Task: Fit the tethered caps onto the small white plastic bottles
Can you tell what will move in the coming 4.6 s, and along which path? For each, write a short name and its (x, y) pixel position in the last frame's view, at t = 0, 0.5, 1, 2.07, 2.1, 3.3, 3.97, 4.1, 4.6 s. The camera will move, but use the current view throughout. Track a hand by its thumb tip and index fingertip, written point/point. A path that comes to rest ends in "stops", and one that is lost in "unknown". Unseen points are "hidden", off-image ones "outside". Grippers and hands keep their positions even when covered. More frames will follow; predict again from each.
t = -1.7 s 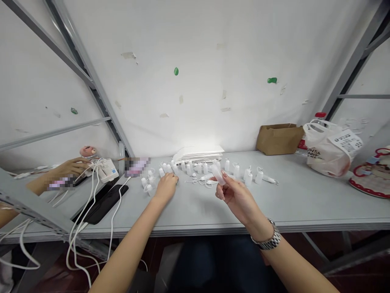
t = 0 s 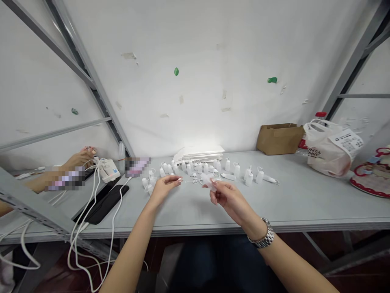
small white plastic bottle: (207, 181) (198, 194) (199, 193) (200, 193) (200, 192) (198, 193) (200, 195) stops
white tethered cap: (180, 179) (191, 187) (190, 188) (193, 189) (193, 189) (192, 190) (192, 190) (191, 191) (193, 193)
left hand: (181, 181)/(181, 178) (188, 185)/(190, 182) (189, 185)/(187, 173) (191, 187)/(189, 186) (191, 187)/(189, 186) (190, 186)/(187, 186) (189, 187)/(186, 187) (189, 187)/(186, 188) (191, 189)/(187, 191)
right hand: (213, 179)/(204, 188) (199, 195)/(196, 198) (199, 199)/(196, 192) (205, 185)/(198, 203) (205, 185)/(199, 202) (203, 187)/(198, 200) (198, 196)/(196, 195) (198, 197)/(197, 199) (199, 198)/(198, 194)

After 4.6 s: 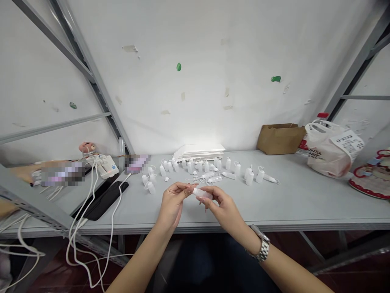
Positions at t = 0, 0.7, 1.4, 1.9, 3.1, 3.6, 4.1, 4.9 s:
white tethered cap: (195, 191) (199, 184) (198, 190) (200, 188) (197, 194) (197, 194) (199, 190) (196, 194)
left hand: (193, 187)/(189, 189) (192, 186)/(196, 182) (192, 201)/(200, 204) (194, 206)/(200, 208) (186, 187)/(192, 184) (188, 188)/(188, 170) (180, 180)/(190, 178) (188, 191)/(191, 192)
right hand: (201, 196)/(199, 192) (210, 185)/(204, 200) (210, 188)/(210, 208) (215, 189)/(210, 201) (212, 201)/(207, 197) (212, 205)/(207, 198) (213, 199)/(208, 194) (211, 203)/(205, 198)

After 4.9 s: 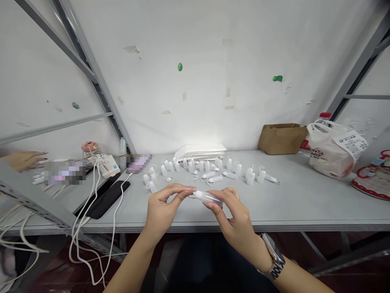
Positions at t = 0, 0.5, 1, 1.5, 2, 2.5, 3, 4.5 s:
small white plastic bottle: (208, 198) (206, 200) (207, 199) (201, 194) (181, 166) (177, 168) stops
white tethered cap: (197, 194) (197, 193) (198, 194) (198, 189) (183, 171) (175, 161) stops
left hand: (189, 191)/(193, 191) (195, 187)/(200, 189) (197, 190)/(201, 191) (183, 177)/(191, 177) (168, 181)/(171, 182) (170, 181)/(171, 183) (174, 180)/(172, 181) (169, 186)/(175, 182)
right hand: (212, 202)/(206, 198) (206, 205)/(204, 196) (206, 200)/(202, 200) (198, 200)/(199, 201) (179, 170)/(182, 168) (176, 172)/(182, 168) (183, 164)/(189, 159) (206, 151)/(206, 150)

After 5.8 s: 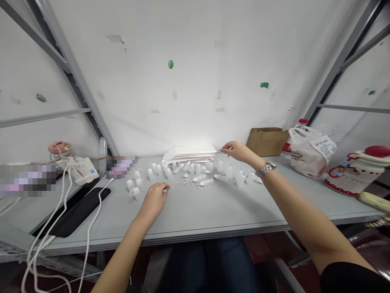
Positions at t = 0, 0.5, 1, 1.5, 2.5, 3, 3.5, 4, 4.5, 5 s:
small white plastic bottle: hidden hidden hidden hidden hidden hidden (213, 170) (221, 171) (218, 179) (206, 179)
capped white plastic bottle: (206, 182) (206, 182) (206, 182) (199, 183) (193, 190) (189, 194) stops
capped white plastic bottle: (199, 177) (199, 177) (199, 177) (199, 177) (189, 184) (185, 188) stops
left hand: (165, 191)/(170, 189) (162, 190)/(166, 187) (162, 191)/(165, 191) (162, 191)/(166, 189) (163, 190)/(165, 186) (176, 195)/(177, 188) (164, 197)/(164, 191) (170, 188)/(173, 186) (177, 182)/(180, 184) (177, 177)/(178, 176)
right hand: (221, 150)/(222, 153) (262, 162)/(261, 166) (218, 177)/(217, 177) (203, 186)/(200, 178) (194, 193)/(196, 185) (191, 191)/(192, 184) (208, 166)/(211, 163) (215, 169)/(220, 172) (217, 174)/(220, 177) (206, 184)/(207, 180)

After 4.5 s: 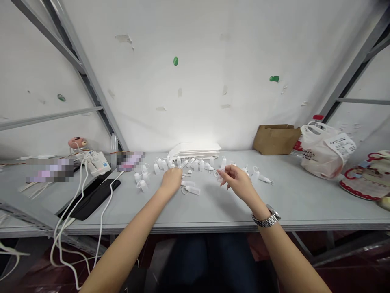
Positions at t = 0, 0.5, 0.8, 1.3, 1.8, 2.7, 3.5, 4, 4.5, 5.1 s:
small white plastic bottle: (220, 176) (208, 175) (206, 175) (196, 190) (198, 190) (198, 192) (207, 178) (217, 173) (215, 174) (204, 186)
white tethered cap: hidden (181, 173) (179, 172) (186, 186) (188, 187) (188, 189) hidden hidden hidden (187, 181)
left hand: (181, 177)/(184, 179) (181, 172)/(181, 172) (182, 170)/(181, 172) (187, 184)/(190, 185) (190, 186)/(193, 183) (187, 184)/(189, 183) (180, 250)/(170, 255) unknown
right hand: (218, 170)/(222, 174) (207, 180)/(208, 176) (205, 179)/(205, 175) (196, 197)/(195, 191) (195, 196)/(196, 193) (196, 197)/(195, 191) (207, 183)/(208, 180) (216, 176)/(217, 175) (215, 179)/(215, 178) (204, 192)/(201, 191)

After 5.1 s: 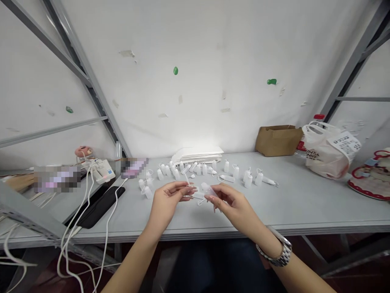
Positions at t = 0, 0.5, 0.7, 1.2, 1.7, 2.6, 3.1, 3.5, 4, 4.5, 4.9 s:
small white plastic bottle: (208, 190) (203, 193) (203, 193) (200, 196) (203, 196) (201, 199) (202, 198) (199, 199) (200, 201) stops
white tethered cap: (190, 186) (194, 189) (194, 189) (195, 192) (196, 192) (194, 193) (194, 192) (193, 194) stops
left hand: (190, 189)/(191, 186) (192, 188)/(194, 185) (191, 187)/(194, 185) (193, 187)/(197, 187) (196, 190)/(198, 186) (195, 192)/(197, 190) (195, 193)/(200, 193) (192, 189)/(195, 191) (195, 192)/(200, 194) (188, 188)/(194, 190) (191, 190)/(199, 193)
right hand: (207, 196)/(205, 195) (203, 197)/(202, 197) (202, 196)/(203, 197) (199, 201)/(199, 199) (200, 199)/(201, 196) (204, 207)/(200, 194) (199, 203)/(199, 205) (201, 206)/(199, 197) (203, 206)/(199, 200) (197, 209)/(196, 198) (199, 212)/(195, 199)

